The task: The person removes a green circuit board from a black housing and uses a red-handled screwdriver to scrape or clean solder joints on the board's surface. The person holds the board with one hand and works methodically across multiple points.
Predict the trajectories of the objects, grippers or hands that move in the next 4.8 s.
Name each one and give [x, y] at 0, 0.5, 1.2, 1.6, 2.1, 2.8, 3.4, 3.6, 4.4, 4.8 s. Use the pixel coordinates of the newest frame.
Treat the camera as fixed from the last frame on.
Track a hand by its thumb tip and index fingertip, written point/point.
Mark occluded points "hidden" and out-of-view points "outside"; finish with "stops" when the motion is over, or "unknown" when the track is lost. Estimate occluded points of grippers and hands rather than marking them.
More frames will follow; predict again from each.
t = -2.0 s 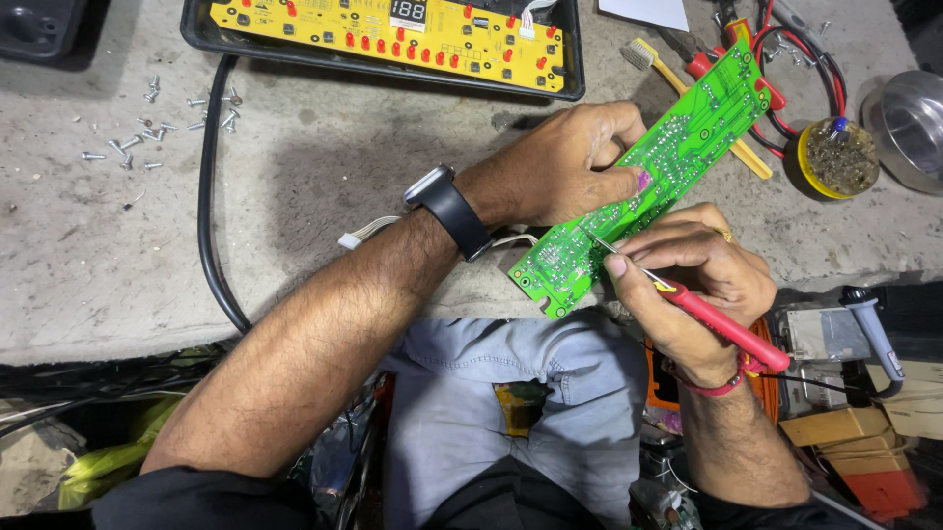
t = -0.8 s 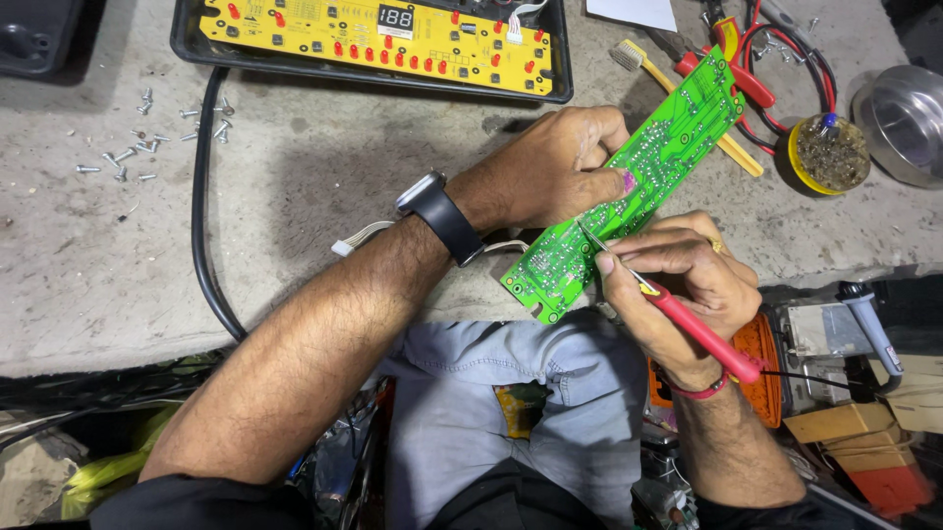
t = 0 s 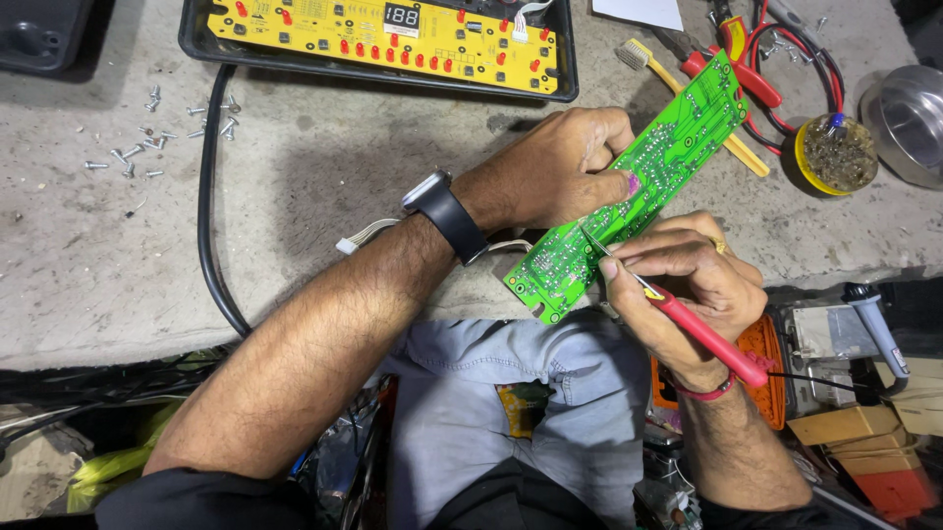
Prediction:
red-handled screwdriver: [676, 309] [672, 315] [667, 316] [669, 318] [670, 319] [661, 325] [674, 316] [675, 316] [674, 319] [685, 311]
right hand: [611, 259]/[636, 264] [608, 265]/[634, 269] [603, 267]/[630, 273] [602, 267]/[630, 273] [602, 264]/[630, 273] [596, 271]/[625, 280] [600, 273]/[627, 280] [603, 269]/[629, 274] stops

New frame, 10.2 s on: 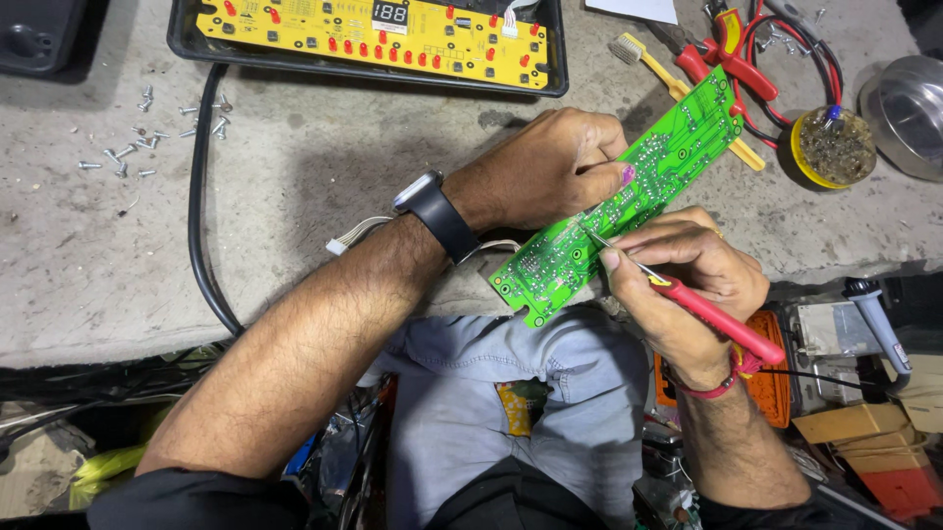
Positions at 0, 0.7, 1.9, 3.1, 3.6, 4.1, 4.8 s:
green circuit board: [631, 193] [627, 189] [639, 180] stops
red-handled screwdriver: [684, 294] [682, 302] [714, 308] [628, 340] [635, 336] [644, 338] [641, 343]
left hand: [617, 176]/[604, 178] [621, 169]/[599, 171] [632, 160]/[600, 165] stops
right hand: [611, 255]/[633, 258] [616, 262]/[639, 255] [626, 275]/[657, 281] [575, 287]/[597, 289] [577, 287]/[599, 291] [577, 293]/[602, 298] [581, 298]/[605, 303]

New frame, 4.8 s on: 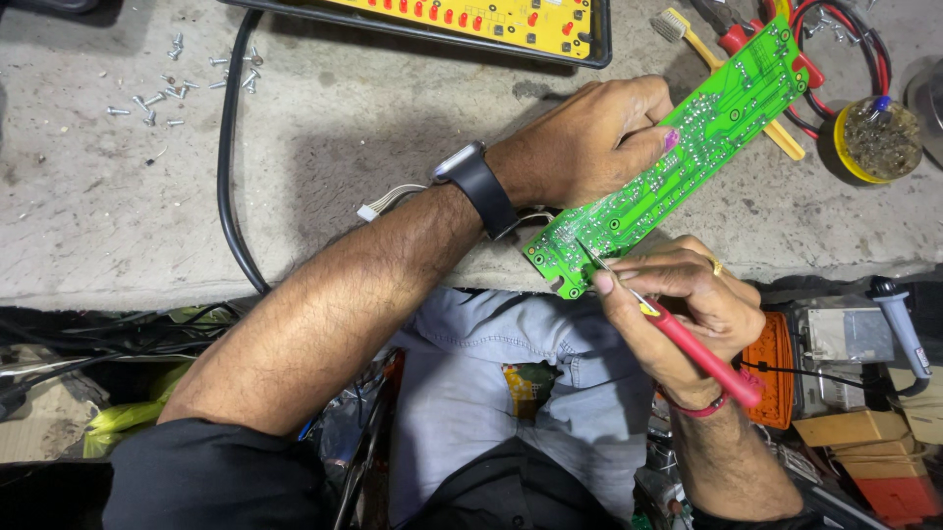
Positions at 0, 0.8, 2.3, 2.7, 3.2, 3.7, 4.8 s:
green circuit board: [676, 156] [676, 157] [673, 175] [674, 166] [678, 158] stops
red-handled screwdriver: [666, 322] [657, 317] [683, 307] [655, 327] [650, 327] [652, 330] [659, 317]
left hand: [670, 139]/[639, 140] [670, 138]/[638, 138] [673, 154]/[656, 152] [669, 147]/[647, 147] [668, 141]/[641, 140] stops

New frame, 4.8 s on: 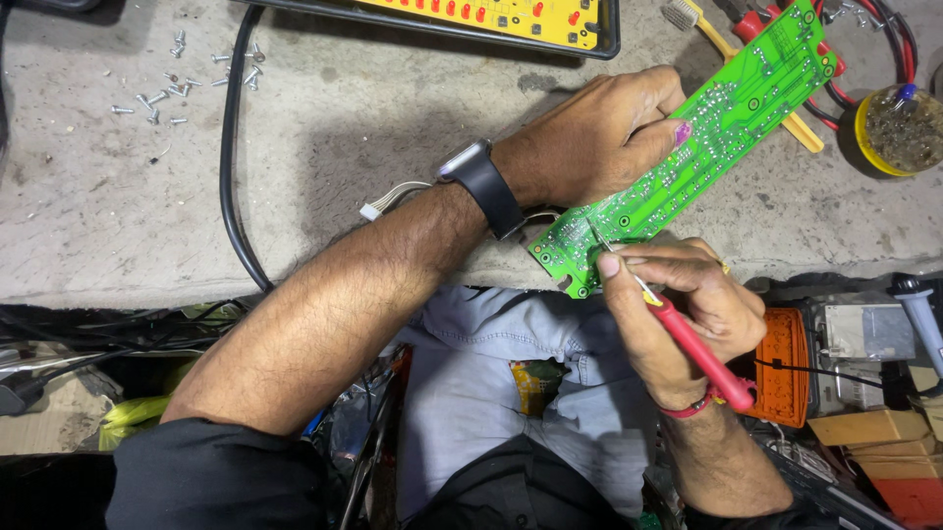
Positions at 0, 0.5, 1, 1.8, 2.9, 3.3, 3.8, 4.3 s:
green circuit board: [691, 150] [689, 146] [689, 143] [698, 146] [684, 114] [567, 122] [584, 125] [585, 130]
red-handled screwdriver: [667, 315] [655, 325] [662, 322] [667, 329] [744, 364] [693, 368] [698, 379] [679, 364]
left hand: [681, 130]/[647, 131] [677, 127]/[650, 127] [679, 125]/[649, 125] [688, 126]/[656, 124] [674, 89]/[655, 81] [592, 181]/[552, 96] [586, 191]/[561, 112] [589, 193]/[557, 115]
right hand: [609, 263]/[634, 273] [602, 269]/[627, 276] [606, 268]/[634, 275] [591, 285]/[618, 291] [681, 295]/[721, 307] [641, 305]/[672, 318] [645, 309]/[676, 322] [623, 305]/[647, 321]

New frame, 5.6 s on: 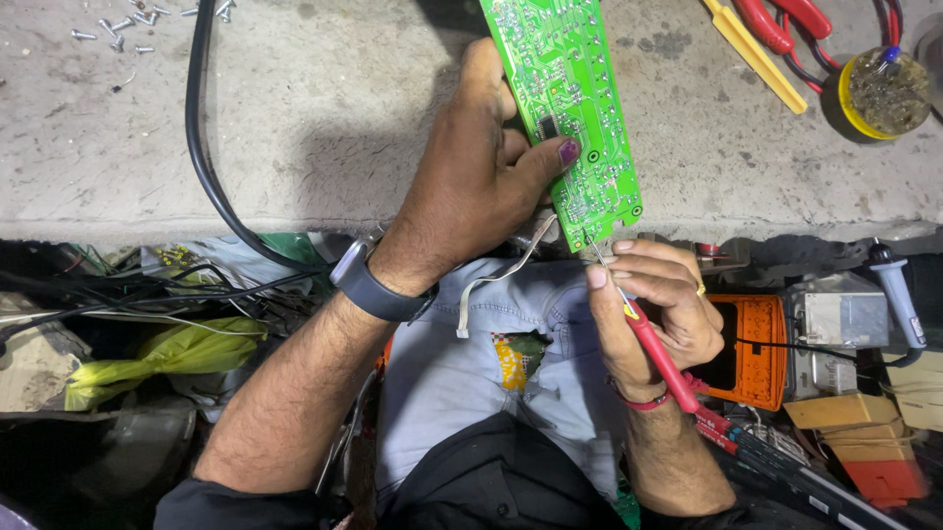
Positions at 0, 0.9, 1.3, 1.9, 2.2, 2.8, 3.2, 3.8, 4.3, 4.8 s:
red-handled screwdriver: [639, 324] [634, 327] [648, 324] [688, 309] [665, 320] [686, 310] [687, 309] [676, 313] [668, 319] [668, 308]
right hand: [602, 263]/[625, 275] [599, 265]/[620, 278] [602, 264]/[622, 273] [638, 251]/[660, 264] [629, 257]/[651, 269] [645, 247]/[663, 260] [637, 252]/[661, 265] [639, 251]/[663, 264] [630, 256]/[653, 269] [631, 246]/[657, 259]

